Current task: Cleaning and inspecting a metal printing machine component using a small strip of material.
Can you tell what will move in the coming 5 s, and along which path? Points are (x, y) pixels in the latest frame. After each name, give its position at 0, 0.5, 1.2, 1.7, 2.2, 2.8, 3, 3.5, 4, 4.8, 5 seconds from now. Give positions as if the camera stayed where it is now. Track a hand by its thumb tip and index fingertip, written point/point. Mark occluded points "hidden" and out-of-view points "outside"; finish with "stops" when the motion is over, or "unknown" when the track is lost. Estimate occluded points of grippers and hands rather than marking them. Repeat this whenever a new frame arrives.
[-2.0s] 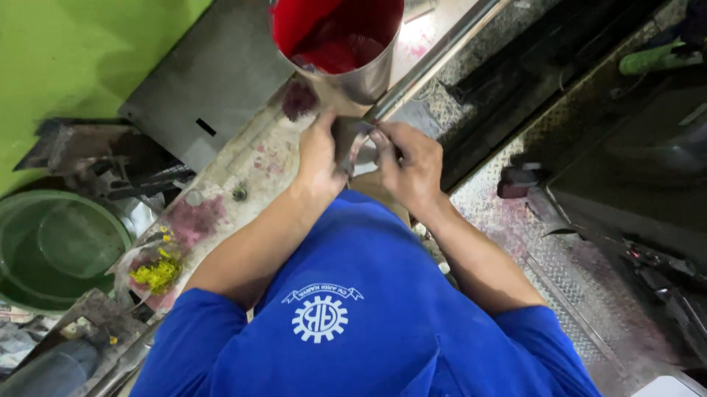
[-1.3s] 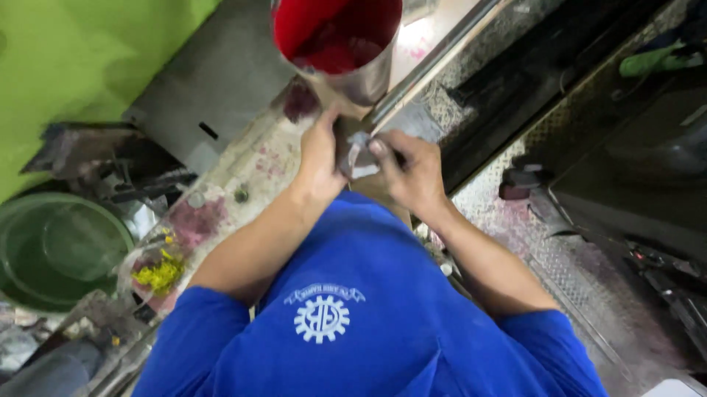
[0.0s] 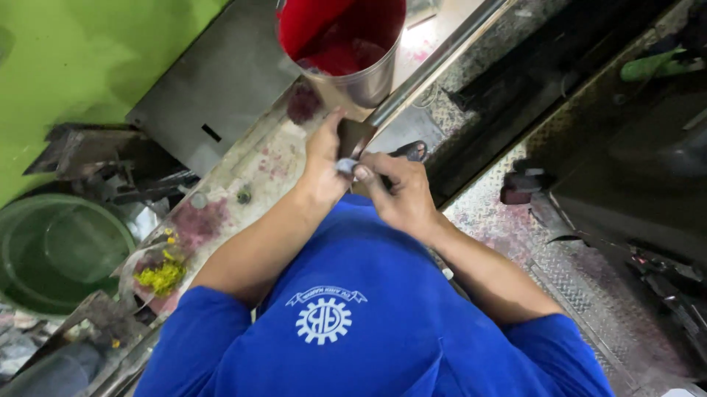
dark wedge-shaped metal plate: (352, 138) (339, 134) (342, 135) (364, 118) (362, 136) (364, 141) (365, 139) (357, 146) stops
small thin dark strip: (353, 168) (380, 158) (402, 151) (401, 140) (422, 143) (378, 133) (378, 133) (389, 129) (377, 136) (373, 143) (387, 130)
left hand: (339, 109)/(353, 121) (313, 97)/(302, 88) (315, 92)/(296, 65) (371, 135)/(368, 108) (375, 170)/(351, 114) (362, 169)/(359, 121) (362, 169)/(358, 121) (353, 170)/(341, 132) (359, 170)/(344, 135) (358, 168)/(335, 140) (360, 168)/(335, 145)
right hand: (360, 170)/(357, 164) (391, 162)/(389, 161) (416, 149)/(410, 149) (396, 150)/(385, 155) (412, 134)/(410, 138) (382, 141)/(383, 139) (384, 141)/(384, 139) (391, 133)/(392, 134) (382, 144)/(383, 144) (383, 149)/(382, 145) (390, 150)/(386, 136)

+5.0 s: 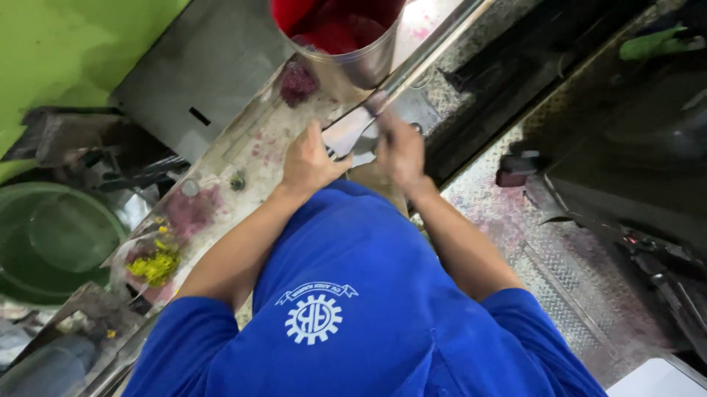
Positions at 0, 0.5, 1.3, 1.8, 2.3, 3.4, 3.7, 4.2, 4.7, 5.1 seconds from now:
dark wedge-shaped metal plate: (346, 130) (346, 126) (433, 118) (466, 89) (432, 109) (400, 107) (407, 128) (407, 140) (403, 137) (396, 135)
small thin dark strip: (378, 114) hidden hidden hidden hidden (481, 119) (447, 141) (436, 160) (427, 162) (451, 151)
left hand: (351, 153)/(324, 130) (349, 148)/(327, 123) (443, 122)/(427, 104) (401, 127)/(399, 87) (436, 139)/(415, 44) (382, 78)/(386, 79) (416, 98)/(411, 90) (430, 113)/(405, 117) (425, 107)/(396, 117) (416, 102)/(383, 118)
right hand: (382, 134)/(376, 120) (413, 116)/(427, 96) (463, 89)/(452, 90) (544, 89)/(516, 81) (416, 179)/(440, 166) (502, 121)/(504, 120) (455, 137)/(461, 129) (439, 159)/(443, 148) (440, 161)/(431, 152) (464, 150)/(465, 141)

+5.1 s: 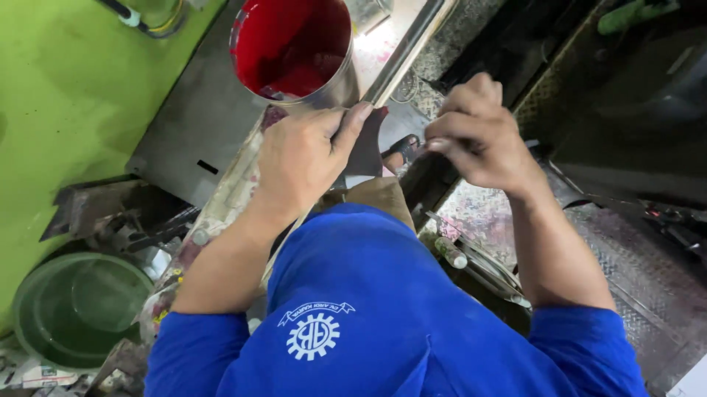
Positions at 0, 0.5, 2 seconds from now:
dark wedge-shaped metal plate: (358, 146) (360, 143) (343, 154)
small thin dark strip: (420, 150) (396, 174) (391, 133)
left hand: (367, 112)/(345, 132) (370, 107)/(347, 128) (323, 117)/(349, 153)
right hand: (432, 147)/(430, 138) (402, 173)/(398, 163) (406, 130)/(407, 131)

